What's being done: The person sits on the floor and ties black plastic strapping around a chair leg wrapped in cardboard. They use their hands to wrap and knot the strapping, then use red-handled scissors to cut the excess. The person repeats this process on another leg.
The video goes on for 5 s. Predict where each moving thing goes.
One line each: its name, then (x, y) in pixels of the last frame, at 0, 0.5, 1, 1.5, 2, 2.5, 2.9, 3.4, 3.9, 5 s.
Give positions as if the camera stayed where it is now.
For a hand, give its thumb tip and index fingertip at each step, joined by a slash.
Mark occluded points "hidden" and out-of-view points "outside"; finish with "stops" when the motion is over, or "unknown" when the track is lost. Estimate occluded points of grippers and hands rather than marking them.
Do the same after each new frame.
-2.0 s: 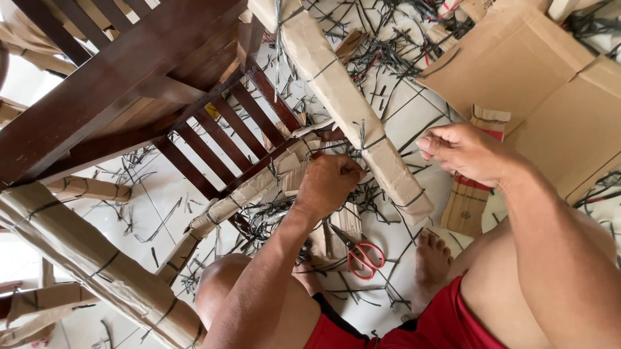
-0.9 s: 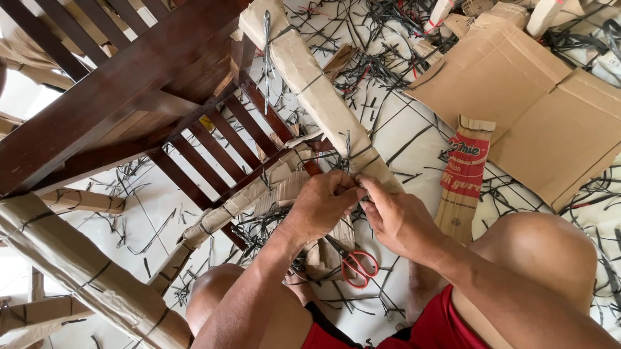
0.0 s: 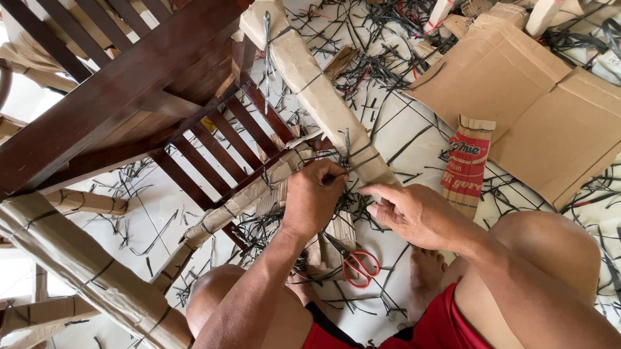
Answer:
short black strapping tie: (355, 170) (360, 176) (358, 180) (360, 181) (362, 180) (378, 180) (370, 170) (379, 177) (379, 179) (371, 177)
left hand: (342, 178)/(346, 175) (349, 192)/(352, 172) (353, 190)/(350, 171) (353, 188)/(349, 173) (354, 190)/(353, 175) (366, 186)/(366, 177) (358, 177)/(356, 167) (364, 185)/(361, 171) (361, 190)/(359, 184) (348, 192)/(354, 185)
right hand: (375, 208)/(364, 193) (385, 197)/(373, 185) (364, 202)/(360, 182) (370, 198)/(373, 199) (377, 198)/(373, 194) (410, 184)/(405, 187) (397, 181)/(396, 185) (402, 182)/(403, 189) (403, 173)/(402, 183) (393, 179)/(387, 182)

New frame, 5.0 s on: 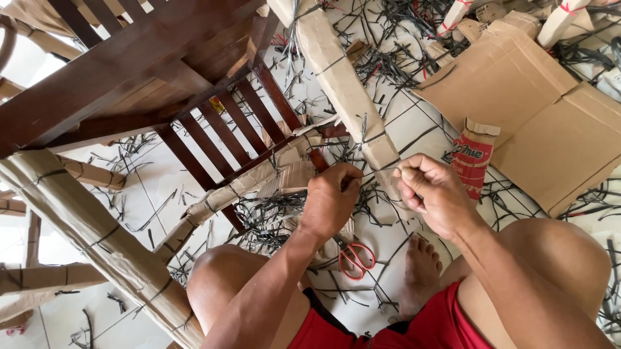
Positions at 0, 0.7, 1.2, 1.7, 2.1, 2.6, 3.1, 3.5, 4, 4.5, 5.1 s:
red-handled scissors: (350, 253) (350, 253) (350, 253) (350, 253) (350, 253) (350, 253) (350, 253) (350, 253) (350, 253) (348, 261) (364, 270)
short black strapping tie: (381, 169) (377, 172) (377, 170) (369, 174) (373, 179) (372, 179) (382, 171) (379, 175) (384, 173) (379, 176) (375, 176)
left hand: (356, 182)/(363, 176) (371, 179)/(371, 184) (364, 175)/(361, 176) (364, 182)/(354, 163) (364, 183)/(353, 163) (369, 184)/(357, 163) (361, 185)/(364, 175) (356, 184)/(367, 182) (375, 183)/(377, 191) (370, 193)/(367, 200) (362, 184)/(359, 194)
right hand: (403, 171)/(396, 174) (391, 196)/(370, 171) (386, 199)/(370, 173) (375, 179)/(370, 172) (385, 185)/(380, 179) (380, 178)/(384, 175) (410, 151)/(405, 155) (409, 147)/(407, 154) (360, 216)/(357, 216) (350, 271)/(345, 252) (364, 278)/(364, 264)

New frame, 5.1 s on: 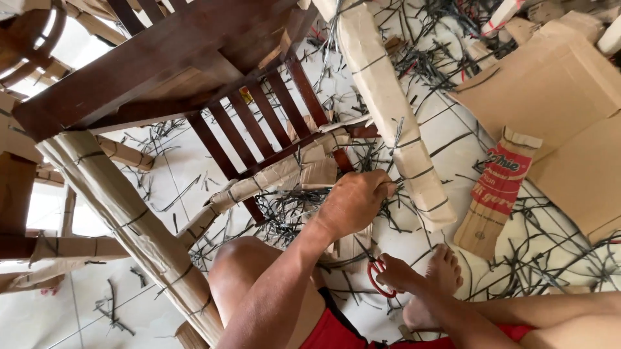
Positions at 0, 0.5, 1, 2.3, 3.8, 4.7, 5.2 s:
red-handled scissors: (380, 271) (421, 274) (414, 232) (383, 277) stops
long black strapping strand: hidden hidden hidden (337, 151) (466, 145) (428, 196) (343, 191)
left hand: (392, 186)/(387, 195) (384, 186)/(384, 200) (386, 190)/(389, 194) (335, 154)/(336, 149) (325, 210)/(320, 208) (330, 152)/(335, 167) (338, 163)/(348, 180)
right hand: (380, 280)/(380, 265) (413, 288)/(401, 267) (400, 242)/(396, 222) (353, 242)/(362, 232) unknown

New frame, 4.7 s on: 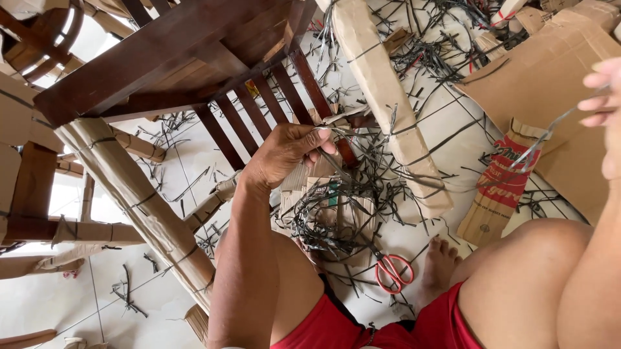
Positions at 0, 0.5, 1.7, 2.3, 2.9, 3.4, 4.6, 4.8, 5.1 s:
long black strapping strand: (427, 179) (340, 171) (349, 132) (377, 117) (361, 158) (342, 168) (191, 260) (167, 248) (169, 243)
tangled bundle of black strapping: (330, 218) (330, 218) (330, 218) (330, 218) (330, 218) (330, 218) (315, 229) (320, 222) (323, 222)
left hand: (329, 134)/(335, 149) (335, 143)/(346, 161) (269, 103)/(292, 116) (324, 130)/(326, 117) (340, 162)/(341, 169) (282, 185)/(287, 193) (181, 235)/(199, 248) (161, 233)/(173, 243) (161, 235)/(176, 241)
right hand: outside/(599, 69) (382, 162)/(381, 111) (419, 137)/(408, 137) (434, 100)/(440, 68) (380, 162)/(380, 166) (395, 159)/(392, 165) (323, 203)/(324, 201) (340, 196)/(350, 187) (340, 202)/(357, 188)

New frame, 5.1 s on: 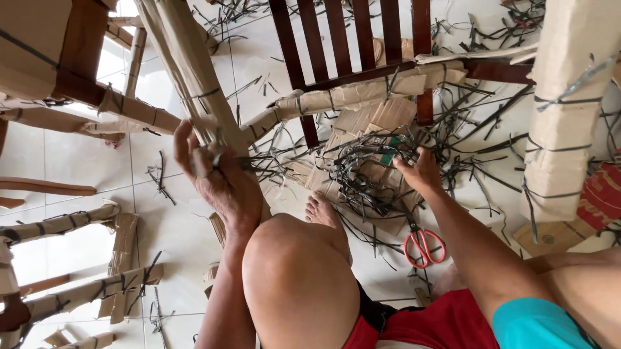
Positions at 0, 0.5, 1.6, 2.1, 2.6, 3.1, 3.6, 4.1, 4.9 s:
long black strapping strand: (223, 157) (211, 149) (206, 148) (201, 148) (194, 145) (195, 145) (208, 149) (210, 156) (216, 153)
tangled bundle of black strapping: (369, 174) (363, 180) (351, 184) (414, 204) (495, 194) (513, 198) (508, 192) stops
plain brown cardboard piece: (369, 160) (369, 160) (357, 168) (415, 200) (510, 213) (491, 174) stops
cardboard scrap with green print: hidden hidden hidden (382, 122) (382, 122) (382, 122) (367, 121) (349, 153) (386, 216)
left hand: (216, 144)/(230, 157) (208, 141)/(211, 135) (209, 141)/(201, 126) (203, 139)/(199, 127) (204, 134)/(197, 121) (197, 138)/(212, 137) (210, 142)/(220, 151) (211, 147)/(194, 133) (212, 143)/(201, 128)
right hand: (396, 160)/(419, 150) (386, 130)/(387, 120) (380, 166)/(413, 154) (447, 179)/(470, 155) (604, 172)/outside (498, 158)/(488, 164) (377, 143)/(381, 117) (362, 180)/(360, 141) (387, 202)/(399, 204)

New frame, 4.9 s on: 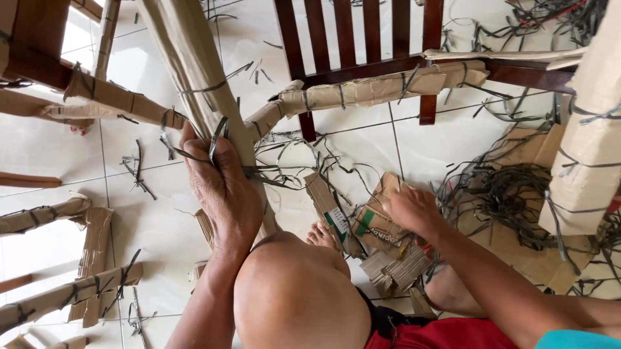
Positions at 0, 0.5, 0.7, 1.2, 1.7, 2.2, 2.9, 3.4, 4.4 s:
dark wooden chair with cardboard-wrapped legs: (354, 19) (354, 19) (354, 19) (354, 19) (354, 19) outside outside outside outside
long black strapping strand: (218, 155) (247, 187) (247, 185) (250, 182) (255, 181) (265, 206) (265, 201) (257, 214) hidden
cardboard strip with white and green label: (332, 213) (332, 213) (337, 218) (314, 248) (315, 263) stops
left hand: (215, 144)/(199, 125) (270, 195)/(265, 216) (271, 191)/(267, 215) (268, 189)/(269, 213) (278, 183)/(267, 211) (272, 199)/(247, 223) (272, 191)/(255, 216) (248, 209)/(217, 184) (52, 282)/(51, 273)
right hand: (386, 201)/(397, 203) (327, 185)/(328, 152) (322, 194)/(306, 174) (319, 250)/(310, 247) (381, 221)/(362, 211) (567, 85)/outside (586, 54)/outside (592, 70)/outside (603, 37)/outside

